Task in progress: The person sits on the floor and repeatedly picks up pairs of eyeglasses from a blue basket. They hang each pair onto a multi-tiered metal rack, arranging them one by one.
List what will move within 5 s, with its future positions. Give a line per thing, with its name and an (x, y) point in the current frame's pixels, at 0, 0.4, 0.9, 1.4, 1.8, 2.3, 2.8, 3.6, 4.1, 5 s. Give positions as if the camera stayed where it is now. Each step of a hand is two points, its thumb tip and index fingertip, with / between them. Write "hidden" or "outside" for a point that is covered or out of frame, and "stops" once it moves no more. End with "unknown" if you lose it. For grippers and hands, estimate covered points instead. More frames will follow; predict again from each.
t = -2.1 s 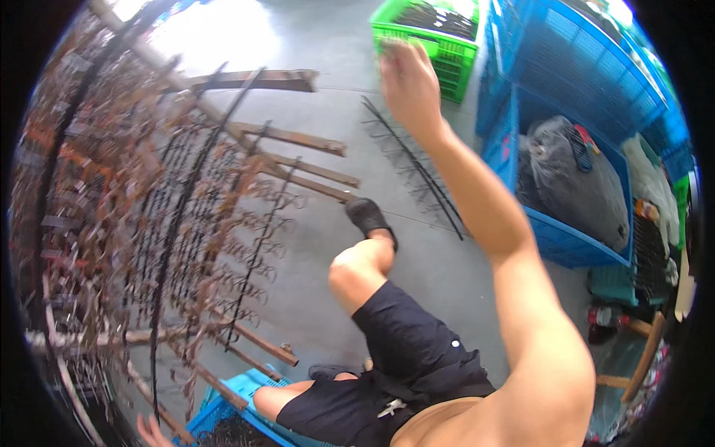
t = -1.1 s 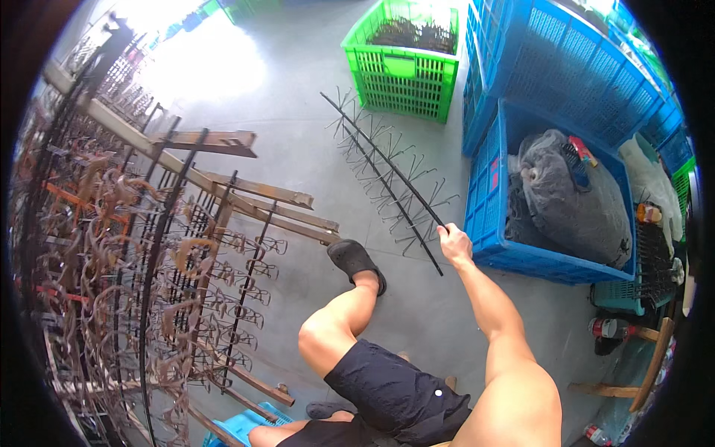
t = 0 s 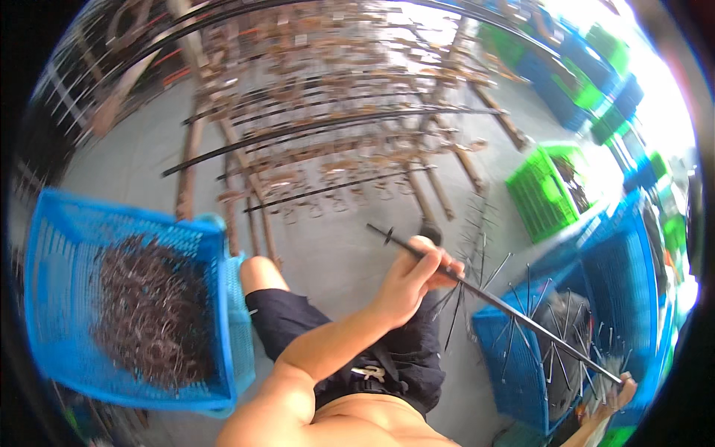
black metal rod with hooks: (503, 307) (373, 229) (363, 228) (369, 226) stops
brown eyeglass frame: hidden hidden hidden hidden (195, 307) (249, 323) (353, 287) (461, 179) (454, 182) (449, 180)
brown eyeglass frame: hidden hidden hidden hidden (196, 308) (269, 357) (344, 319) (393, 289) (386, 281) (374, 268)
brown eyeglass frame: hidden hidden hidden hidden (198, 296) (295, 361) (354, 336) (391, 294) stops
left hand: (431, 252)/(445, 261) (259, 235)/(269, 239) (211, 284)/(202, 295) (205, 307)/(189, 311) (200, 316)/(201, 307) (261, 363)/(267, 343) (331, 326)/(344, 318) (367, 291)/(368, 293) (366, 288)/(372, 289) (366, 288)/(367, 284)
right hand: (618, 379)/(620, 382) (516, 209)/(515, 205) (482, 194)/(480, 189) (479, 193)/(481, 179) (401, 258)/(406, 241) (258, 273)/(238, 271) (380, 272)/(374, 283) (474, 189)/(471, 187) (462, 187)/(460, 181) (462, 184)/(461, 178)

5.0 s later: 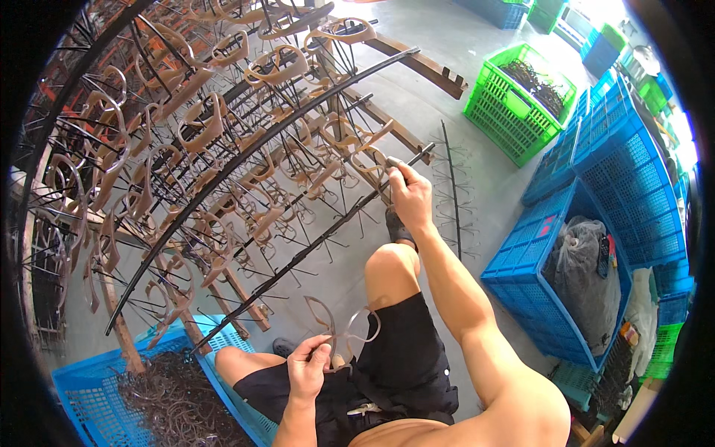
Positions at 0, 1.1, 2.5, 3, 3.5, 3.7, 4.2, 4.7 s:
brown eyeglass frame: (374, 173) (391, 180) stops
brown eyeglass frame: (324, 326) (358, 200) (353, 206) stops
brown eyeglass frame: (355, 335) (347, 354) (325, 339) (300, 330) (323, 228) (322, 229) (318, 236) (305, 244)
left hand: (327, 347)/(328, 339) (325, 366)/(326, 360) (319, 348)/(326, 341) (301, 338)/(307, 325) (195, 380)/(193, 377) (212, 395)/(203, 398) (214, 400)/(212, 402) (199, 400)/(191, 400)
right hand: (393, 171)/(390, 161) (373, 189)/(364, 188) (354, 196)/(353, 189) (337, 293)/(339, 264) (341, 225)/(342, 214) (341, 222)/(342, 211) (331, 222)/(326, 215) (315, 232)/(316, 220)

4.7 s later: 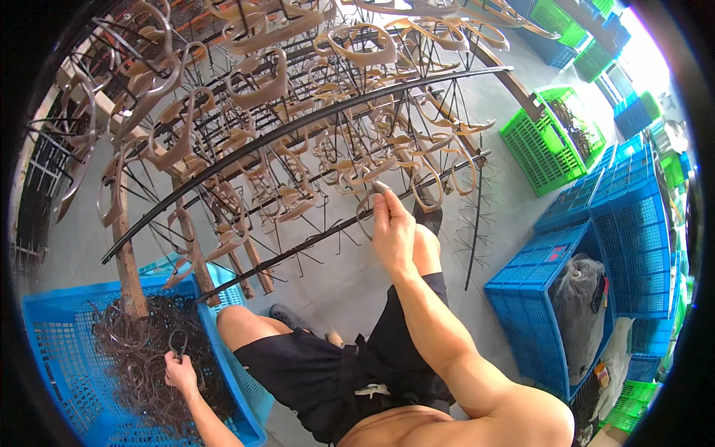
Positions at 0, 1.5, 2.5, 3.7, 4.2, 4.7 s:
brown eyeglass frame: (178, 348) (248, 357) (341, 230) (340, 232) (326, 233) (326, 233)
brown eyeglass frame: (178, 348) (251, 372) (299, 332) (296, 330) (295, 273) (288, 254)
brown eyeglass frame: (178, 348) (251, 373) (267, 345) (261, 348) (286, 328) (251, 343)
left hand: (183, 357)/(173, 355) (252, 369)/(240, 377) (276, 353)/(279, 348) (267, 352)/(272, 344) (282, 336)/(283, 319) (247, 343)/(249, 345)
right hand: (377, 198)/(379, 187) (276, 355)/(275, 347) (354, 218)/(345, 220) (340, 233)/(348, 212) (298, 293)/(298, 270) (303, 243)/(302, 232)

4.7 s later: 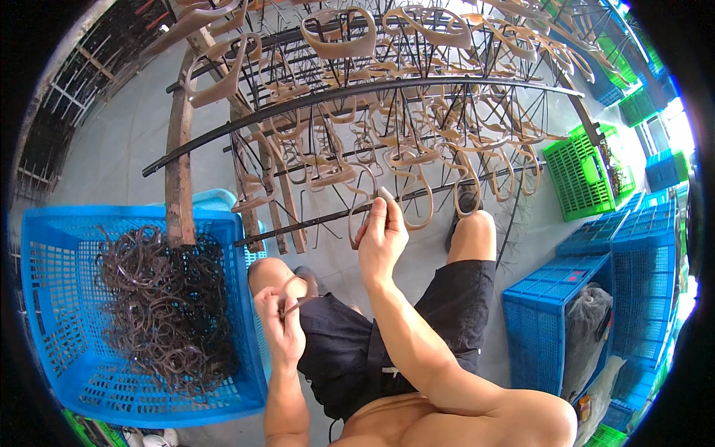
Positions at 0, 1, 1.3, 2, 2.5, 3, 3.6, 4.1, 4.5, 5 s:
brown eyeglass frame: (362, 209) (347, 211) (345, 213) (350, 208) (351, 204) (355, 213) stops
brown eyeglass frame: (293, 298) (295, 290) (296, 296) (303, 305) (315, 306) (305, 291) (295, 217) (298, 217) (295, 219) (300, 227)
left hand: (289, 298)/(288, 301) (301, 311)/(296, 308) (301, 313)/(294, 310) (300, 308)/(298, 304) (310, 309)/(308, 305) (312, 307)/(302, 303) (282, 232)/(285, 226) (281, 235)/(286, 228) (277, 236)/(286, 231) (291, 227)/(297, 233)
right hand: (377, 202)/(376, 192) (357, 199)/(356, 186) (355, 203)/(356, 189) (359, 199)/(363, 188) (359, 197)/(367, 180) (356, 258)/(382, 220) (321, 219)/(319, 205) (316, 220)/(317, 206) (300, 226)/(307, 207) (314, 221)/(320, 203)

